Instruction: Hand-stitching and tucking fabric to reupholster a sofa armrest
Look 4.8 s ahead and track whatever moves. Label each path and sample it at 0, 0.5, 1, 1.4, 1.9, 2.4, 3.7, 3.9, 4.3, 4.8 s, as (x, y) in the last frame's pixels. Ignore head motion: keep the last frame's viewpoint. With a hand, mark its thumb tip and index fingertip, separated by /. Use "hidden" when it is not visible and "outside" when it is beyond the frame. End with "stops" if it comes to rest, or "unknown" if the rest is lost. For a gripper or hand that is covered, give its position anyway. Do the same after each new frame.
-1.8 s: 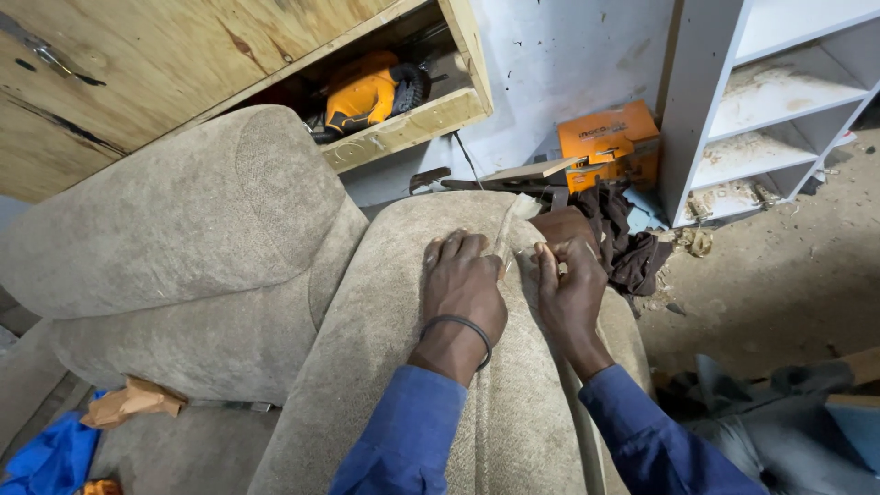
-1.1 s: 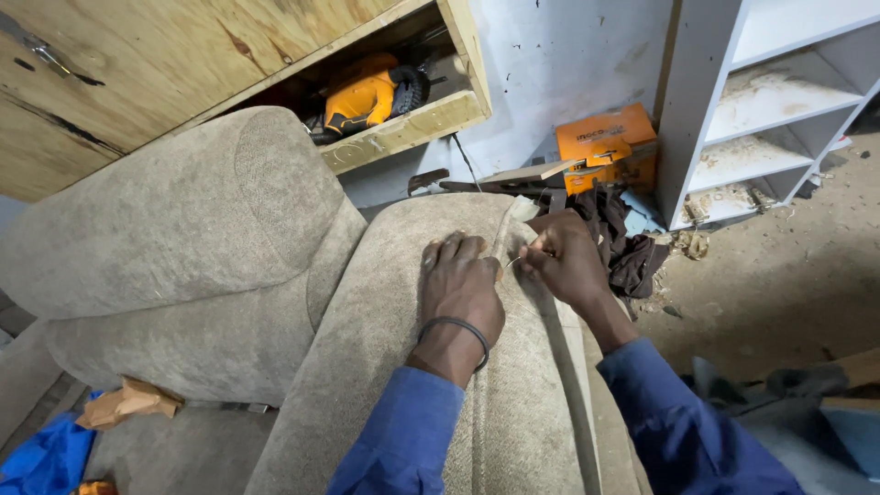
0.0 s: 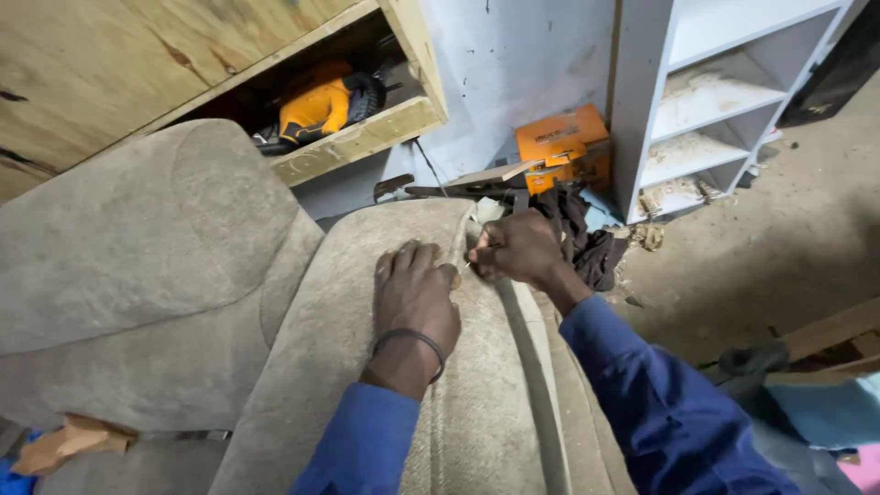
curved needle with thread: (469, 263) (470, 265) (468, 260) (469, 256) (458, 282) (513, 274) (478, 271) (523, 266) (610, 246) (475, 263)
left hand: (454, 306)/(453, 286) (452, 297)/(455, 284) (456, 284)/(460, 282) (457, 285)/(461, 285) (461, 297)/(454, 276) (467, 315)/(486, 294) (431, 224)/(465, 227) (483, 268)/(486, 307) (517, 360)/(507, 361) (512, 357)/(502, 356)
right hand: (475, 256)/(484, 256) (482, 262)/(478, 260) (463, 247)/(478, 253) (458, 250)/(468, 265) (461, 308)/(458, 293) (523, 284)/(498, 298) (476, 291)/(467, 296) (530, 259)/(512, 267) (612, 249)/(608, 230) (493, 255)/(486, 257)

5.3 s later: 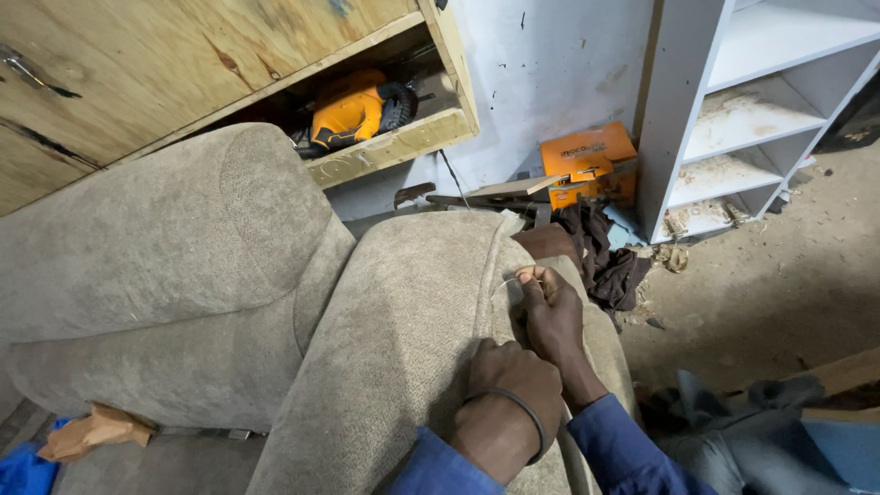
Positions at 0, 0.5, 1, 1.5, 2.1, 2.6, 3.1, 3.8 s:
curved needle with thread: (512, 279) (500, 289) (496, 289) (502, 286) (499, 288) (580, 289) (681, 341) (514, 363)
left hand: (555, 391)/(542, 384) (567, 407)/(551, 397) (486, 311)/(472, 291) (493, 330)/(492, 312) (498, 297)/(489, 299) (542, 298)/(549, 295) (537, 406)/(500, 443) (609, 458)/(586, 487)
right hand: (526, 271)/(516, 270) (509, 279)/(502, 284) (500, 287)/(504, 298) (515, 283)/(518, 275) (493, 328)/(489, 298) (591, 295)/(569, 310) (702, 341)/(685, 335) (517, 368)/(506, 371)

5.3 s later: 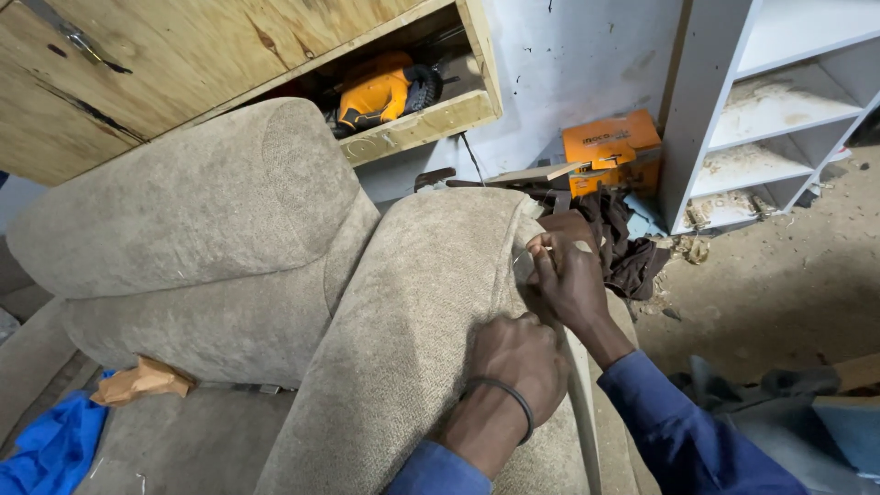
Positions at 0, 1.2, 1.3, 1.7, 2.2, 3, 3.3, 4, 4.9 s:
curved needle with thread: (524, 252) (518, 270) (517, 269) (520, 269) (518, 257) (510, 263) (521, 263) (556, 266) (560, 273)
left hand: (558, 353)/(542, 359) (559, 356)/(540, 358) (558, 359)/(540, 360) (558, 355)/(539, 364) (513, 315)/(513, 272) (504, 292)/(506, 288) (510, 280)/(503, 278) (520, 245)/(530, 276) (551, 273)/(520, 294)
right hand: (535, 244)/(531, 251) (531, 255)/(525, 271) (535, 256)/(525, 267) (529, 265)/(523, 269) (527, 263)/(525, 261) (512, 261)/(519, 267) (528, 263)/(525, 226) (578, 275)/(560, 297) (567, 288)/(562, 259)

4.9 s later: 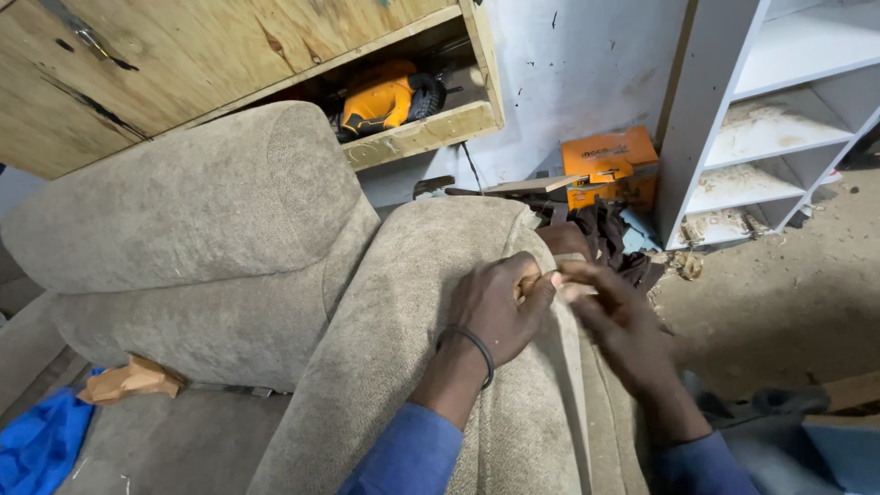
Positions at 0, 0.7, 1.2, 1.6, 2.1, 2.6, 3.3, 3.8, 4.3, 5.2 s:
curved needle with thread: (561, 281) (710, 270) (561, 284) (599, 293) (564, 287) (533, 281) (532, 264) (527, 288) (524, 303) (534, 270)
left hand: (554, 280)/(522, 300) (575, 296)/(522, 322) (556, 290)/(538, 315) (563, 293)/(531, 316) (544, 415)/(535, 419) (510, 329)/(489, 342) (512, 289)/(489, 305) (511, 280)/(480, 297) (538, 394)/(520, 407) (579, 455)/(574, 485)
right hand: (568, 296)/(563, 266) (733, 262)/(742, 269) (561, 302)/(552, 269) (601, 303)/(595, 295) (617, 302)/(607, 288) (553, 276)/(546, 282) (546, 264)/(545, 271) (545, 282)/(545, 279) (541, 289)/(541, 287) (546, 268)/(539, 267)

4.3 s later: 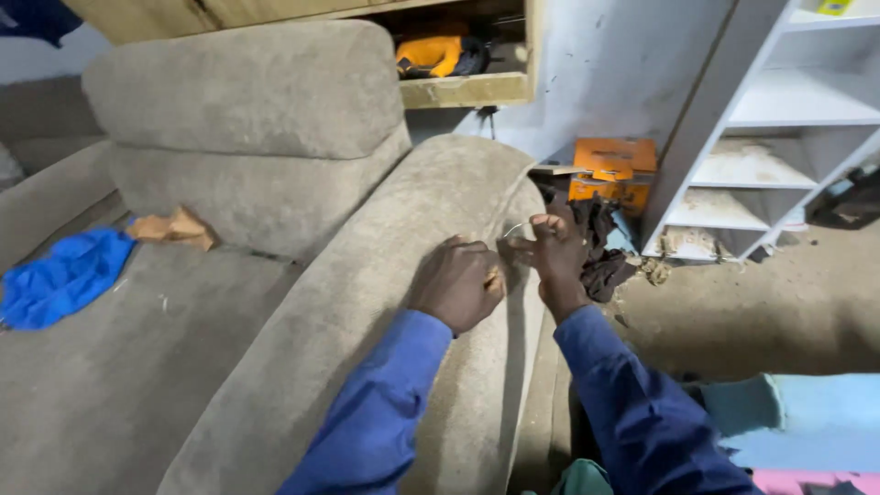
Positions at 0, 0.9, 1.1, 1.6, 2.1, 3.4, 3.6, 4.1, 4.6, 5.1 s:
curved needle with thread: (517, 227) (535, 205) (530, 206) (530, 206) (528, 204) (516, 209) (527, 205) (521, 210) (522, 222) (505, 232)
left hand: (502, 277)/(487, 283) (516, 325)/(506, 338) (517, 324)/(505, 337) (517, 324)/(504, 337) (518, 324)/(506, 339) (516, 326)/(501, 334) (520, 324)/(505, 335) stops
right hand: (534, 219)/(535, 219) (545, 207)/(540, 205) (544, 208)/(539, 207) (543, 203)/(538, 200) (541, 202)/(537, 200) (541, 209)/(520, 209) (533, 204)/(537, 202) (534, 199)/(540, 200) (536, 220)/(541, 194) (507, 235)/(510, 215)

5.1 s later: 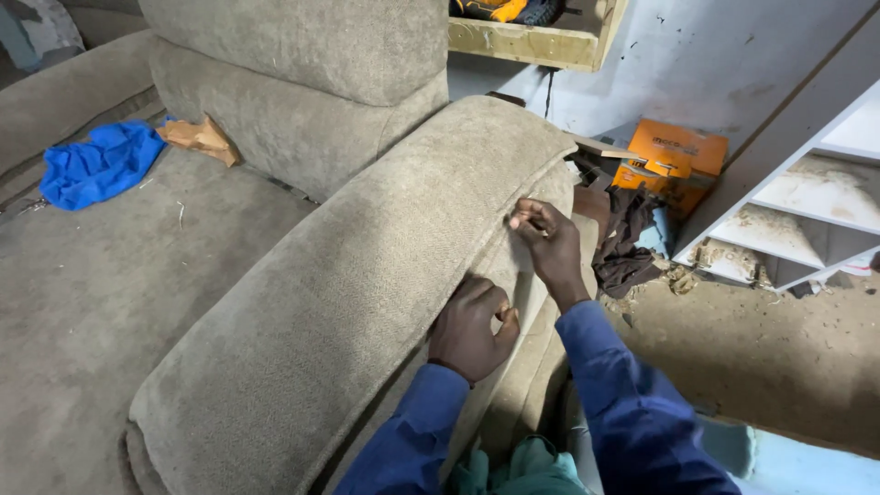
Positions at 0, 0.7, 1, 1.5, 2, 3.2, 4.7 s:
curved needle with thread: (510, 220) (511, 220) (547, 230) (567, 264) (655, 326) (497, 256) (545, 287)
left hand: (512, 313)/(498, 319) (510, 314)/(499, 313) (518, 317)/(510, 288) (579, 346)/(574, 287) (511, 334)/(467, 348) (543, 374)/(497, 381) (550, 279)/(510, 288)
right hand: (511, 222)/(519, 203) (513, 219)/(513, 225) (556, 229)/(544, 244) (586, 258)/(567, 265) (658, 316)/(653, 322) (495, 257)/(494, 272) (552, 296)/(533, 285)

